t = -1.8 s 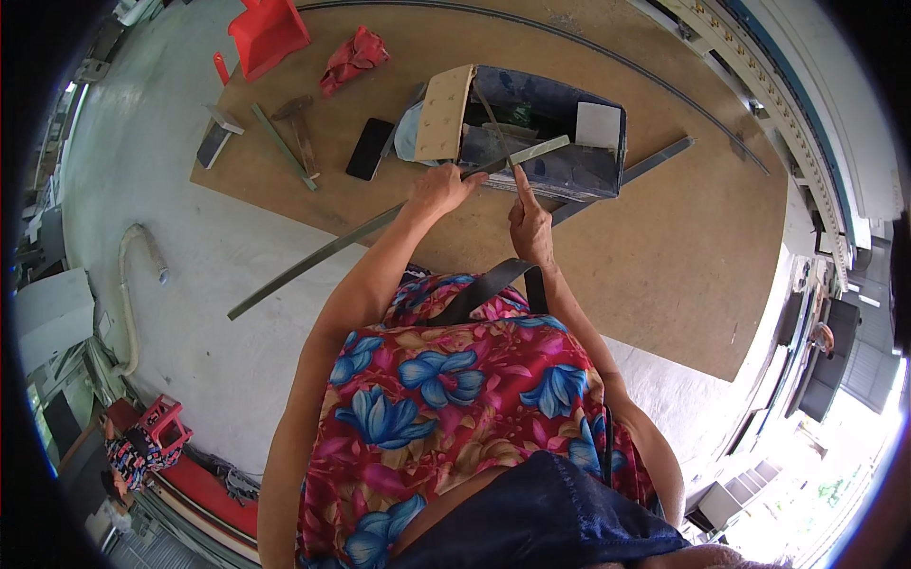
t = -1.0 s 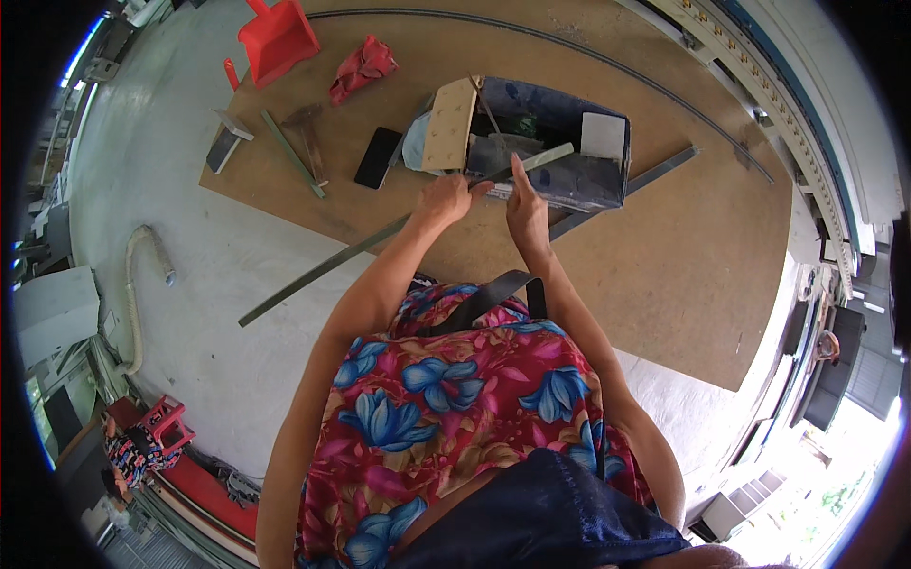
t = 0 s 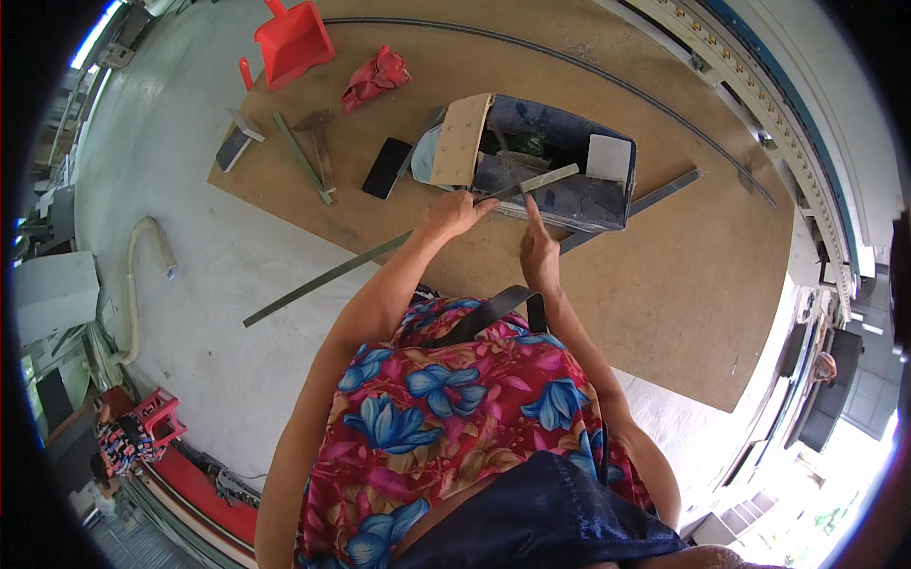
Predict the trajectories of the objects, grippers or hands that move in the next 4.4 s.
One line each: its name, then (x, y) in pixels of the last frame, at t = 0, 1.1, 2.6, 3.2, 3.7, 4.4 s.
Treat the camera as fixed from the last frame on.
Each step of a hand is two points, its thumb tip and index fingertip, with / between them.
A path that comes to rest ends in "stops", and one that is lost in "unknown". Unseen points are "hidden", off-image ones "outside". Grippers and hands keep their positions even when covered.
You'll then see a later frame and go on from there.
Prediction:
right hand: (530, 229)/(530, 195) (541, 251)/(540, 217) (543, 249)/(542, 217) (534, 228)/(532, 193) stops

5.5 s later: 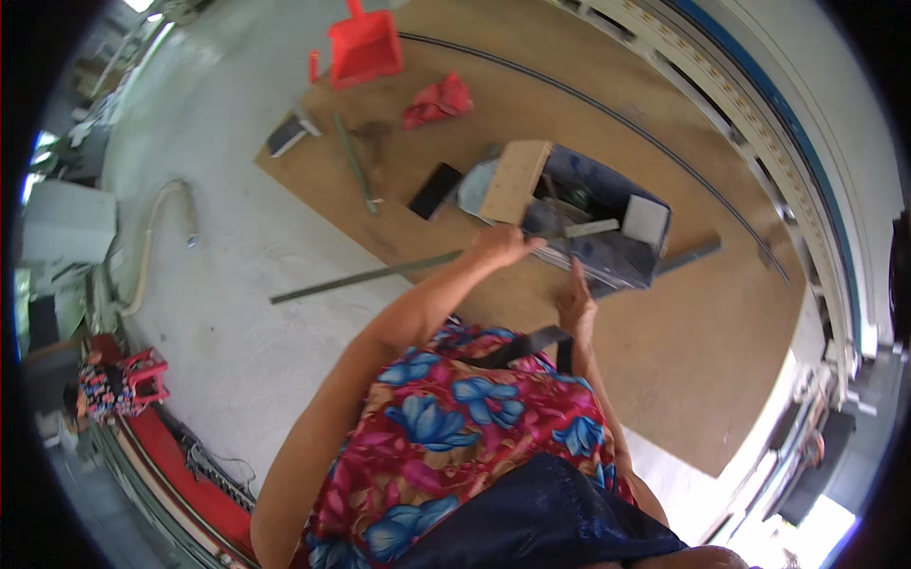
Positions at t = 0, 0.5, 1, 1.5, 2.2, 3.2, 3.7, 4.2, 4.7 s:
thin metal hand file: (562, 225) (564, 216) (562, 206) (562, 205) (561, 201) (563, 221) (568, 235) (594, 216) (557, 202)
right hand: (572, 291)/(577, 261) (574, 279)/(576, 249) (574, 267)/(575, 237) (573, 267)/(574, 237) (573, 257)/(574, 229) (570, 283)/(574, 255) (575, 295)/(580, 268) (589, 288)/(600, 261) (563, 273)/(569, 241)

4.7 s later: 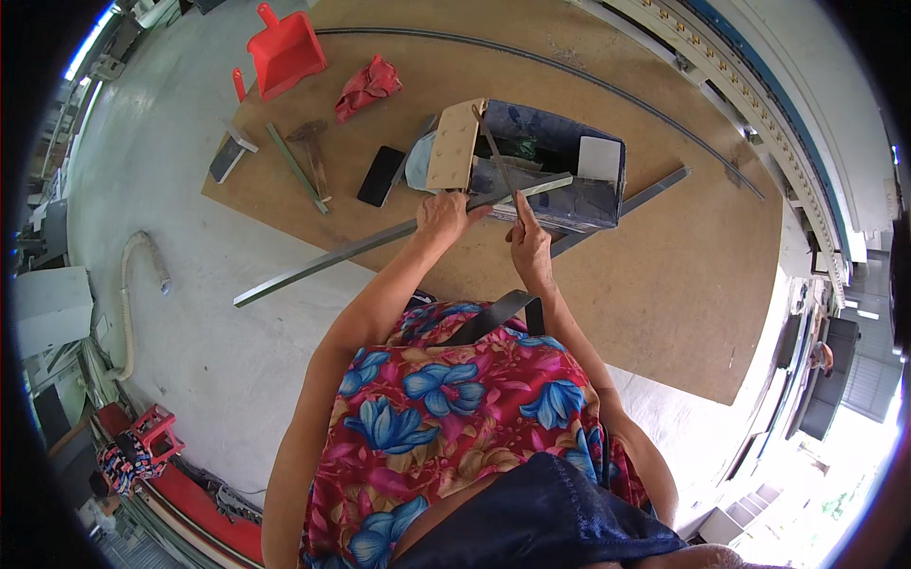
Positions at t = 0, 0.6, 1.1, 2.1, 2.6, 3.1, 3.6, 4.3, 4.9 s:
long grey-green metal bar: (403, 229) (402, 239) (396, 242) (376, 266) (380, 260) (378, 270) (381, 265) stops
thin metal hand file: (500, 158) (496, 160) (496, 157) (504, 175) (490, 155) (504, 165) (502, 167) (490, 153) (508, 179)
right hand: (521, 229)/(520, 195) (521, 233)/(519, 198) (522, 225)/(522, 194) (535, 238)/(534, 206) (521, 215)/(516, 187) (526, 230)/(526, 203) (523, 228)/(522, 198) (515, 212)/(516, 183) (526, 243)/(527, 214)

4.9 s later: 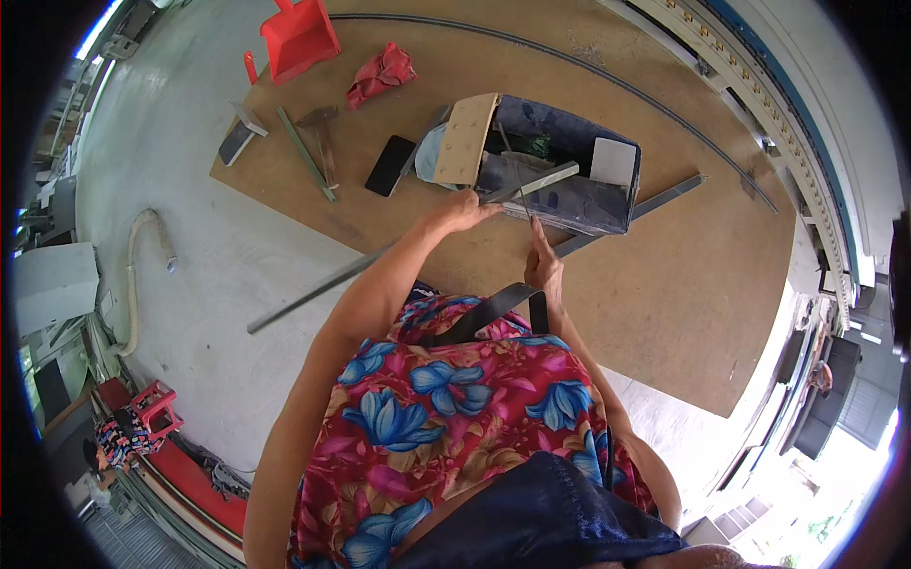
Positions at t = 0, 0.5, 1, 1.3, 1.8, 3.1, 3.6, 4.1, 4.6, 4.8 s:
long grey-green metal bar: (384, 252) (352, 283) (366, 266) (364, 261) (368, 268) (365, 266) (360, 265) (346, 291) (350, 290) (353, 285)
thin metal hand file: (518, 176) (514, 169) (496, 145) (514, 174) (531, 164) (500, 141) (494, 145) (531, 170) (502, 148) (498, 145)
right hand: (533, 243)/(536, 214) (542, 240)/(543, 209) (522, 200)/(520, 171) (538, 243)/(540, 214) (544, 229)/(547, 203) (521, 198)/(521, 174) (521, 200)/(518, 175) (549, 237)/(551, 209) (529, 206)/(528, 182) (524, 199)/(522, 176)

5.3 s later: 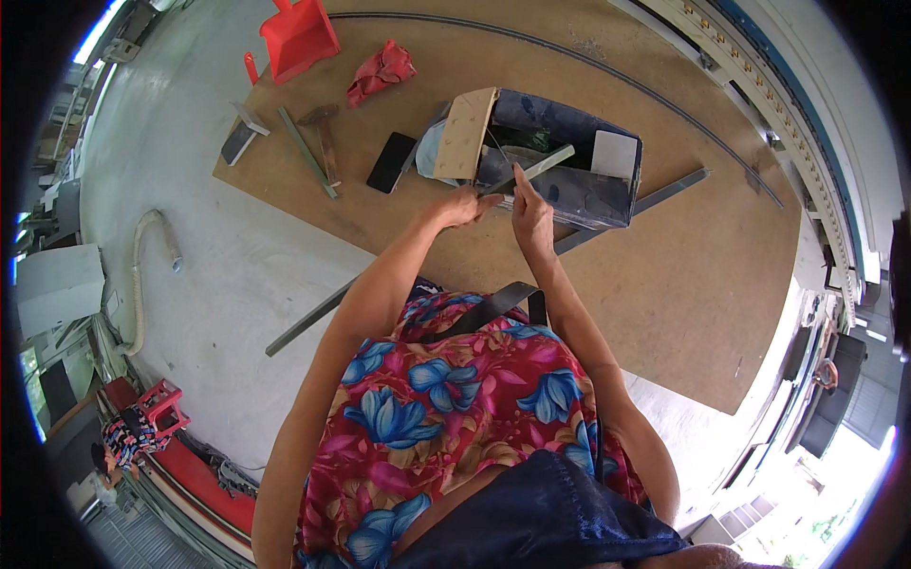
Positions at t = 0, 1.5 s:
thin metal hand file: (498, 145) (508, 164)
right hand: (521, 197)/(518, 173) (536, 226)/(534, 199)

